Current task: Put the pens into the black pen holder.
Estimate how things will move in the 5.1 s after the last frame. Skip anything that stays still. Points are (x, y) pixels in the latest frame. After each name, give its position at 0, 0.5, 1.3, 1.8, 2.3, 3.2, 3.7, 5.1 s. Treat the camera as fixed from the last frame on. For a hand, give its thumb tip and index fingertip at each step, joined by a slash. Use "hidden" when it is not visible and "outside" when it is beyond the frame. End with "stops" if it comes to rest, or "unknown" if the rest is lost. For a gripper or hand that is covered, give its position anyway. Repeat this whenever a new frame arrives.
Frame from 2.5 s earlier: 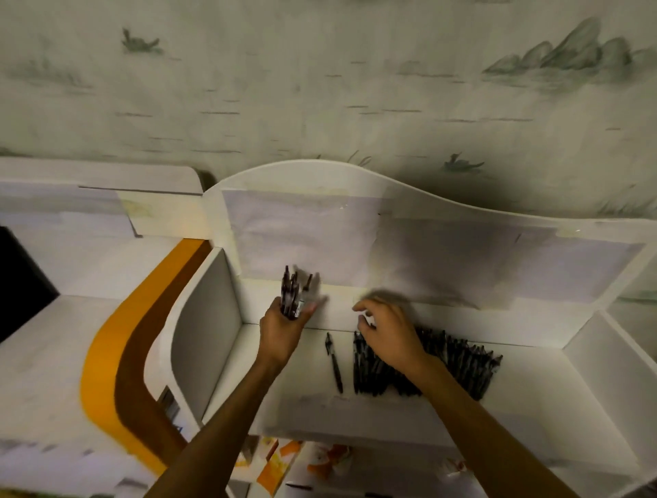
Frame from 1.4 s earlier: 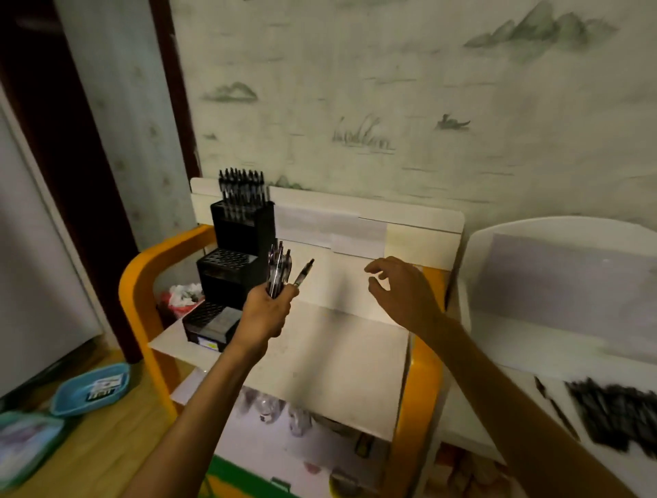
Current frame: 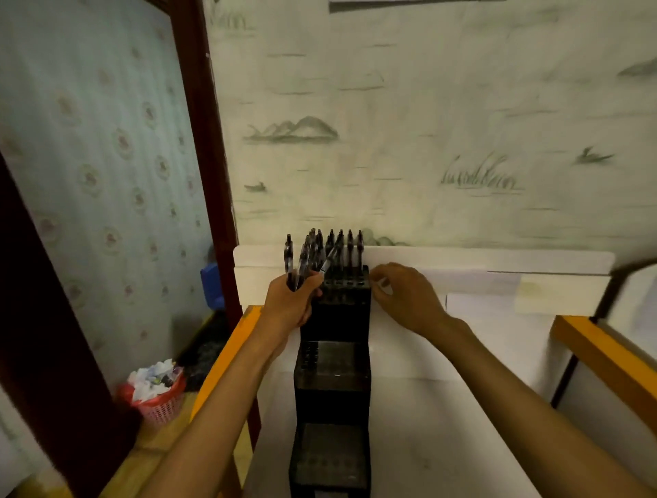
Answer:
first bunch of black pens: (306, 263) (317, 254) (271, 245) (282, 244) (304, 246) (275, 246) (287, 249) (260, 247)
left hand: (318, 274)/(320, 286) (330, 261)/(336, 281) (284, 257)/(288, 271) (292, 252)/(295, 249) (317, 255)/(321, 255) (283, 254)/(289, 251) (290, 260)/(300, 259) (264, 255)/(275, 257)
right hand: (372, 284)/(369, 279) (343, 252)/(339, 261) (353, 235)/(359, 247) (348, 256)/(361, 272) (334, 240)/(333, 244) (360, 239)/(365, 242) (344, 242)/(347, 256) (303, 254)/(311, 258)

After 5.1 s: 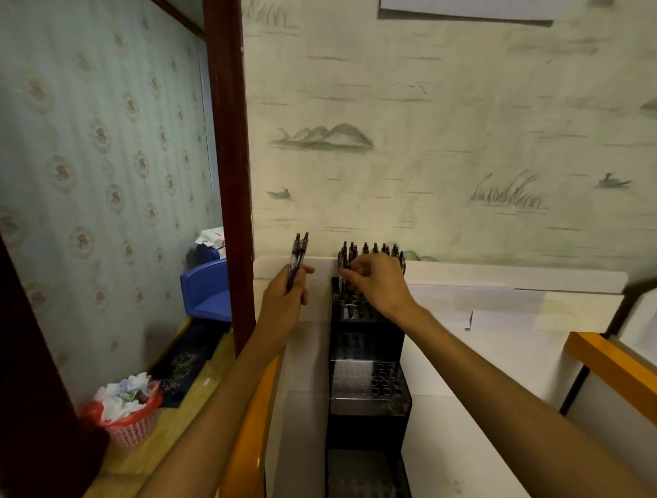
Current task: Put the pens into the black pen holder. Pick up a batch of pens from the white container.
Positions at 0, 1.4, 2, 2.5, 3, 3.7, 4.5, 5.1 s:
first bunch of black pens: (297, 261) (309, 266) (325, 264) (350, 271) (379, 254) (363, 274) (363, 274) hidden
left hand: (300, 269)/(312, 271) (311, 274)/(317, 286) (329, 272)/(331, 285) (359, 278)/(358, 290) (341, 294)/(334, 293) (340, 304)/(336, 299) (598, 401)/(589, 372) outside
right hand: (341, 269)/(347, 272) (362, 245)/(363, 244) (356, 266)/(361, 267) (367, 258)/(366, 258) (385, 240)/(387, 240) (370, 277)/(376, 275) outside/(651, 400) outside

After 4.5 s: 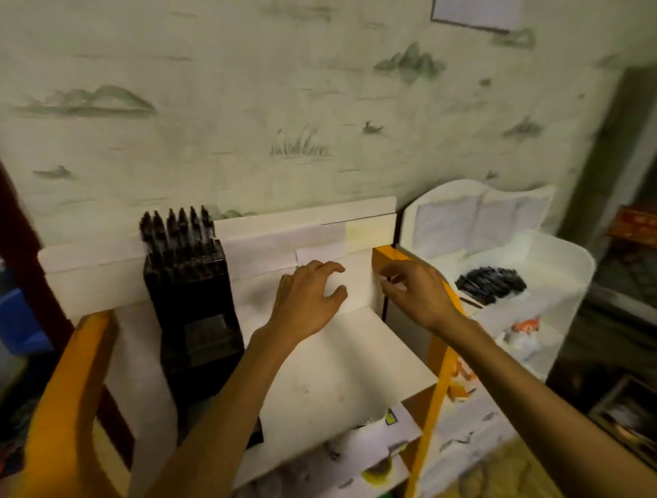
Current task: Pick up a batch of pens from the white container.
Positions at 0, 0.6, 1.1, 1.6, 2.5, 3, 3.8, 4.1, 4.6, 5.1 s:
second bunch of black pens: hidden hidden hidden hidden hidden (470, 295) (466, 291) (457, 288) (462, 284) (454, 274)
single black pen: (470, 302) (470, 302) (470, 302) (470, 302) (451, 293) hidden hidden hidden hidden hidden
left hand: (345, 284)/(343, 267) (536, 302)/(525, 285) (520, 299)/(512, 291) (492, 300)/(481, 299) (458, 298)/(451, 301) (471, 289)/(465, 298) (471, 286)/(463, 295) (459, 286)/(459, 295) (473, 289)/(464, 292) (458, 280)/(464, 282)
right hand: (383, 282)/(380, 274) (566, 312)/(556, 299) (549, 297)/(542, 290) (518, 287)/(510, 282) (502, 278)/(495, 278) (501, 272)/(494, 272) (501, 271)/(495, 271) (502, 270)/(497, 271) (501, 270)/(495, 271) (496, 266)/(489, 267)

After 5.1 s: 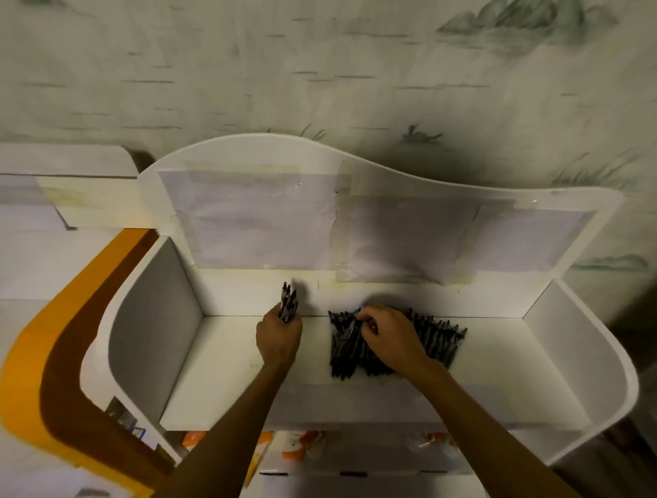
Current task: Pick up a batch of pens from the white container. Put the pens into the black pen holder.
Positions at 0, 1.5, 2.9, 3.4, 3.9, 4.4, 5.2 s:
second bunch of black pens: (287, 305) outside outside outside outside outside outside
left hand: (294, 316)/(294, 325) (35, 314)/(22, 325) outside outside outside outside outside
right hand: (364, 321)/(357, 316) (119, 276)/(109, 266) outside outside outside outside outside

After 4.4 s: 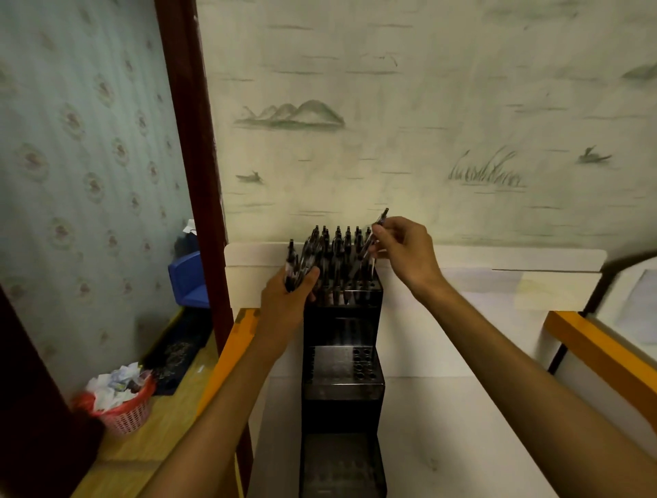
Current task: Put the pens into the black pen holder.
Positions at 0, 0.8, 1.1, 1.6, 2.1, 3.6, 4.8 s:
second bunch of black pens: (302, 263) (297, 260) (297, 261) (309, 260) (287, 261) (315, 267) (309, 265)
left hand: (313, 267)/(312, 279) (312, 264)/(312, 269) (310, 265)/(309, 267) (323, 262)/(327, 267) (298, 264)/(301, 270) (330, 270)/(334, 272) (305, 274)/(318, 283)
right hand: (377, 228)/(373, 233) (348, 256)/(362, 274) (348, 248)/(357, 270) (344, 245)/(340, 249) (373, 226)/(370, 224) (365, 241)/(360, 248) (371, 256)/(380, 281)

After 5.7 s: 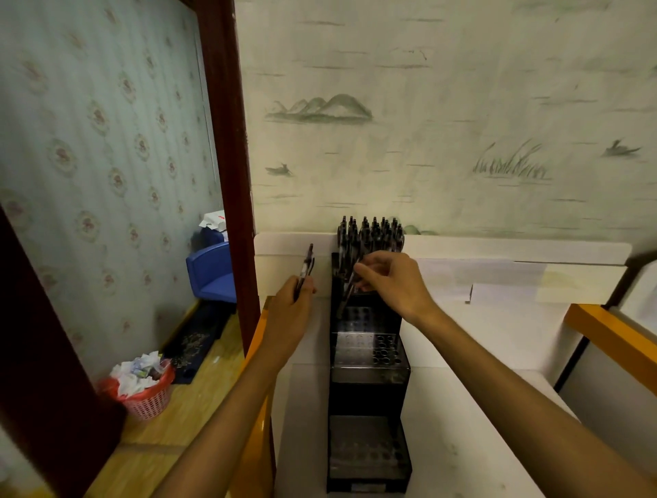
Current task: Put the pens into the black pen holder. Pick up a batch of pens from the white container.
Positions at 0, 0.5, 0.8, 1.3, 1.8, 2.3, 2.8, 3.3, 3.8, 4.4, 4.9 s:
second bunch of black pens: (305, 273) (301, 275) (311, 276) (336, 286) (357, 293) (349, 316) (347, 333) hidden hidden hidden hidden
left hand: (309, 279)/(312, 295) (308, 285)/(306, 304) (316, 287)/(315, 302) (339, 296)/(336, 311) (329, 298)/(329, 289) (319, 310)/(323, 302) (329, 322)/(329, 313) (359, 328)/(359, 317) (543, 378)/(535, 358) outside outside
right hand: (358, 266)/(356, 267) (342, 295)/(345, 299) (341, 313)/(351, 328) (344, 278)/(339, 273) (361, 274)/(361, 272) (351, 299)/(353, 295) (355, 316)/(355, 317) (385, 328)/(385, 319) (567, 389)/(560, 369) outside outside

